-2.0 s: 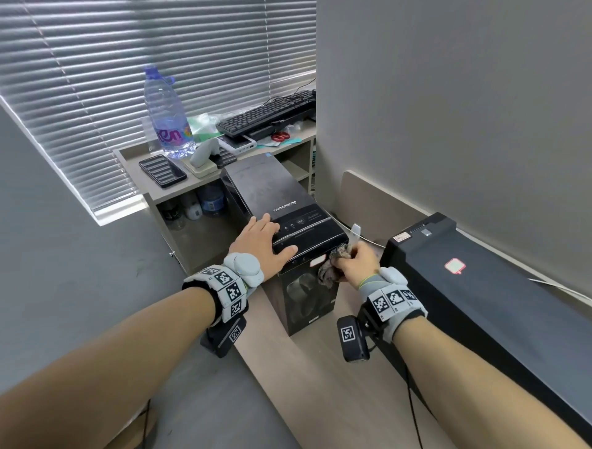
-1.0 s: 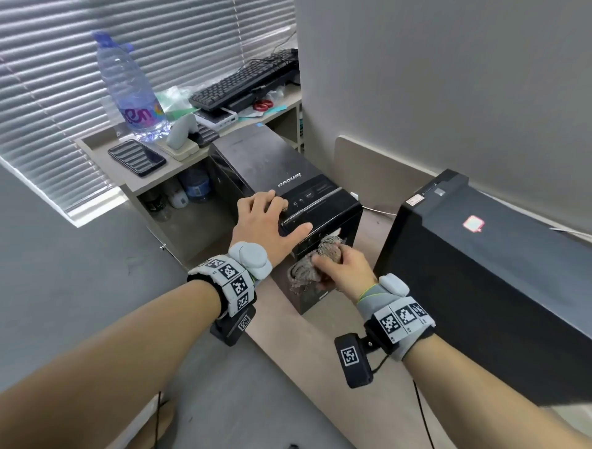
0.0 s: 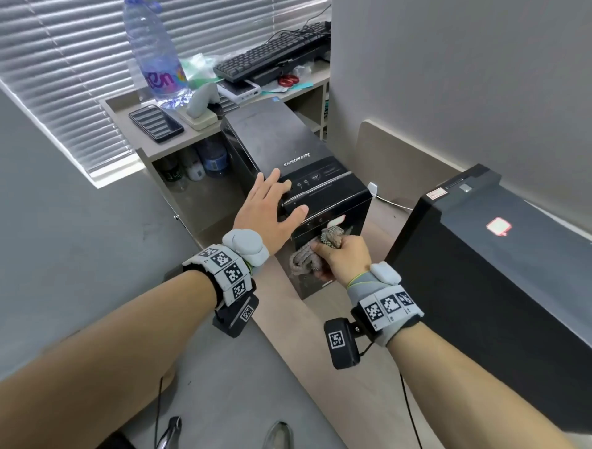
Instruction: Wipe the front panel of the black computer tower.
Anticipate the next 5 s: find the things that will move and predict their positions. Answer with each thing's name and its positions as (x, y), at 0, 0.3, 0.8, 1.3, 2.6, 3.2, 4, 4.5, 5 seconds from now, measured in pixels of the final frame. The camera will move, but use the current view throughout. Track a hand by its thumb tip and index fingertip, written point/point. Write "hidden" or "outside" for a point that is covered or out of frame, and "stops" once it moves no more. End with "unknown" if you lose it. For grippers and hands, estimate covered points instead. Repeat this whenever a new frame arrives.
gray-brown cleaning cloth: (313, 254) (301, 264) (334, 242) (341, 221) (338, 269) (342, 247) (333, 268) (340, 263) (322, 284)
left hand: (303, 206)/(290, 183) (301, 205)/(287, 182) (301, 203)/(283, 183) (304, 226)/(275, 184) (308, 223)/(283, 183) (308, 224)/(283, 183) (307, 225)/(284, 184) (307, 224)/(284, 182) (311, 225)/(288, 185)
right hand: (315, 247)/(318, 257) (303, 256)/(306, 269) (341, 234)/(341, 242) (353, 213)/(347, 222) (346, 269)/(341, 264) (353, 239)/(351, 245) (336, 268)/(336, 269) (344, 261)/(344, 264) (325, 284)/(325, 287)

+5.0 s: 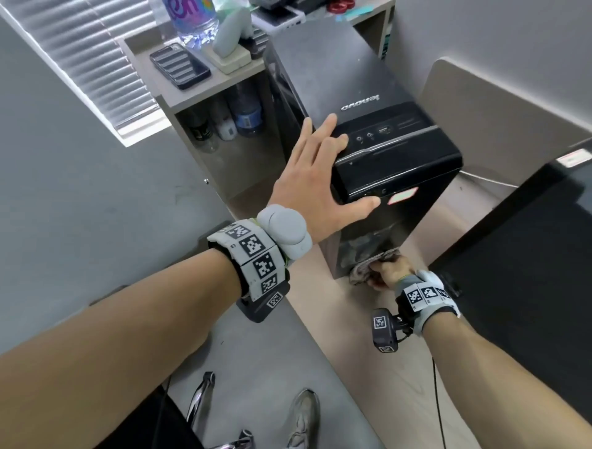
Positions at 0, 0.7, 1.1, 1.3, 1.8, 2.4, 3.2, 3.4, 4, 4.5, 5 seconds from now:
gray-brown cleaning cloth: (369, 267) (391, 228) (375, 248) (369, 260) (375, 256) (386, 236) (359, 246) (360, 240) (348, 275) (341, 253) (350, 230)
left hand: (374, 198)/(344, 141) (382, 196)/(349, 134) (381, 197)/(351, 135) (381, 197)/(350, 137) (378, 198)/(349, 140) (380, 198)/(350, 136) (382, 192)/(351, 138) (362, 167)/(350, 137) stops
right hand: (373, 267)/(373, 270) (394, 224)/(397, 231) (381, 245)/(387, 251) (374, 259)/(380, 262) (380, 254)/(386, 254) (392, 231)/(398, 240) (367, 237)/(372, 250) (367, 231)/(370, 244) (353, 272)/(357, 278) (349, 245)/(355, 258) (360, 219)/(363, 236)

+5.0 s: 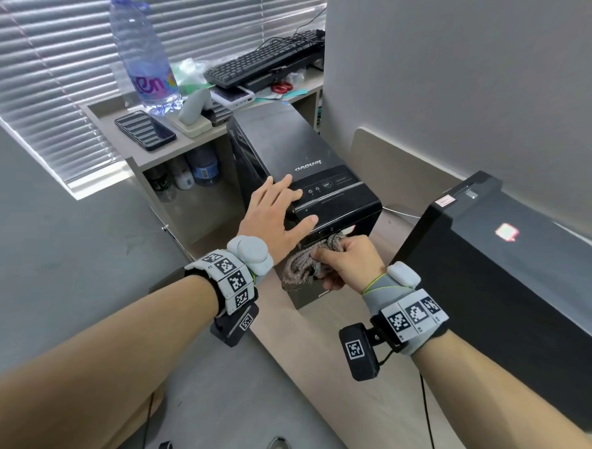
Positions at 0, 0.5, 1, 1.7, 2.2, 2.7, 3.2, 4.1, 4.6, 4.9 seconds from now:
gray-brown cleaning cloth: (307, 262) (305, 261) (303, 270) (304, 312) (324, 295) (330, 290) (329, 277) (363, 191) (326, 237) (339, 213)
black Lenovo computer tower: (306, 196) (306, 196) (306, 196) (306, 196) (306, 196) (306, 196) (306, 196) (297, 204) (296, 224) (297, 227)
left hand: (313, 217)/(300, 194) (313, 216)/(299, 193) (314, 217)/(301, 193) (310, 216)/(301, 195) (310, 217)/(301, 195) (310, 216)/(301, 195) (310, 216)/(300, 195) (314, 204)/(271, 201) (279, 196)/(262, 193) (276, 200)/(263, 190)
right hand: (314, 253)/(318, 266) (311, 254)/(317, 265) (310, 261)/(315, 271) (310, 305)/(314, 305) (328, 288)/(329, 289) (332, 292)/(335, 287) (331, 276)/(334, 277) (364, 191)/(369, 195) (332, 230)/(337, 235) (345, 216)/(351, 203)

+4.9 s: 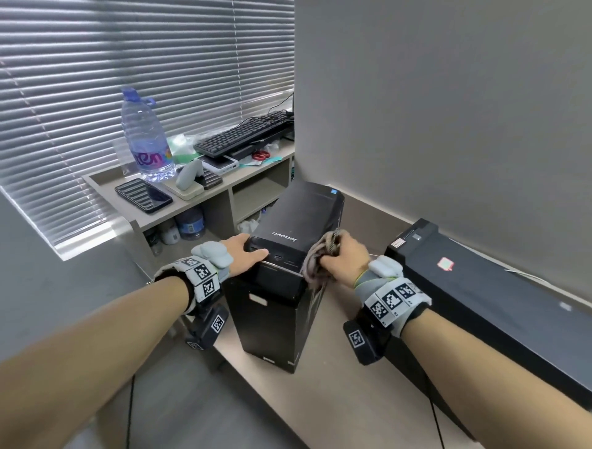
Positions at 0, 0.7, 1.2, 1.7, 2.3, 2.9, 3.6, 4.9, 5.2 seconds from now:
gray-brown cleaning cloth: (319, 257) (295, 220) (309, 239) (304, 261) (283, 282) (275, 304) stops
black Lenovo computer tower: (285, 271) (295, 268) (291, 260) (292, 258) (294, 256) (295, 260) (297, 262) (288, 273) (287, 276)
left hand: (267, 250)/(254, 243) (301, 277)/(261, 238) (283, 264)/(258, 227) (282, 261)/(257, 222) (284, 262)/(258, 229) (283, 268)/(260, 234) (281, 270)/(260, 234) (242, 281)/(241, 241) (257, 261)/(240, 255)
right hand: (324, 260)/(328, 249) (302, 230)/(289, 227) (315, 244)/(317, 235) (304, 265)/(309, 254) (278, 284)/(288, 274) (273, 301)/(283, 292) (282, 305)/(286, 295) (287, 294)/(300, 293) (286, 296)/(296, 300)

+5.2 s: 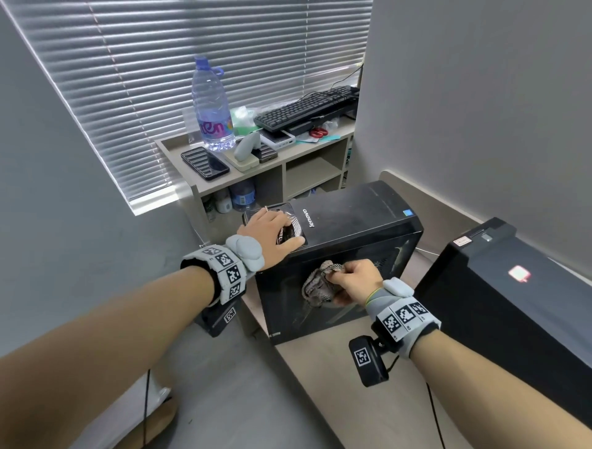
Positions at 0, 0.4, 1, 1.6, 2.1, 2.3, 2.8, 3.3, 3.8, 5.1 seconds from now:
gray-brown cleaning cloth: (320, 284) (388, 255) (399, 255) (390, 250) (369, 257) (372, 248) (369, 242) (398, 251) (384, 274) (369, 275)
left hand: (303, 238)/(287, 230) (327, 233)/(332, 212) (344, 221)/(341, 218) (343, 222)/(340, 215) stops
right hand: (328, 278)/(338, 284) (399, 252)/(397, 260) (403, 246)/(404, 251) (401, 242)/(401, 246) (373, 254)/(375, 256) (371, 242)/(377, 247) (369, 239)/(376, 244) (404, 242)/(411, 241) (388, 274)/(389, 266) (370, 270)/(378, 264)

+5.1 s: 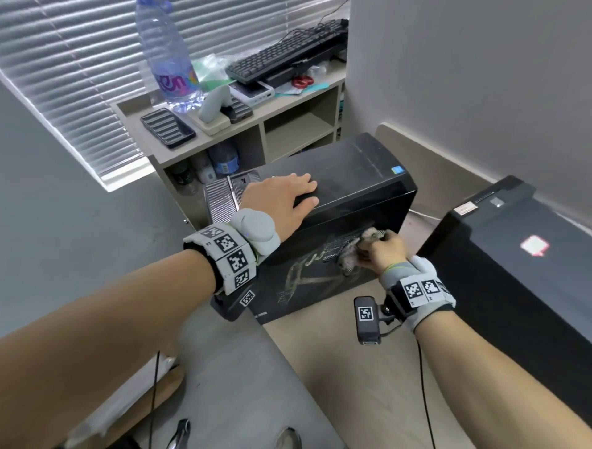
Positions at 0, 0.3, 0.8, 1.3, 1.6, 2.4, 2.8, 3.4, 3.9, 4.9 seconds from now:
gray-brown cleaning cloth: (356, 251) (360, 246) (356, 246) (386, 231) (358, 244) (365, 241) (318, 242) (320, 242) (262, 284) (265, 269)
left hand: (314, 196)/(315, 181) (314, 196)/(316, 181) (312, 198)/(313, 181) (311, 201)/(312, 182) (311, 200)/(313, 180) (311, 201)/(310, 184) (278, 211)/(281, 194) (253, 214)/(253, 200) (247, 213)/(252, 197) (236, 212)/(249, 198)
right hand: (358, 245)/(366, 238) (364, 245)/(368, 236) (347, 245)/(365, 238) (394, 235)/(394, 221) (345, 254)/(368, 241) (374, 241)/(370, 249) (330, 240)/(336, 256) (328, 228)/(340, 247) (265, 274)/(279, 285) (273, 257)/(287, 273)

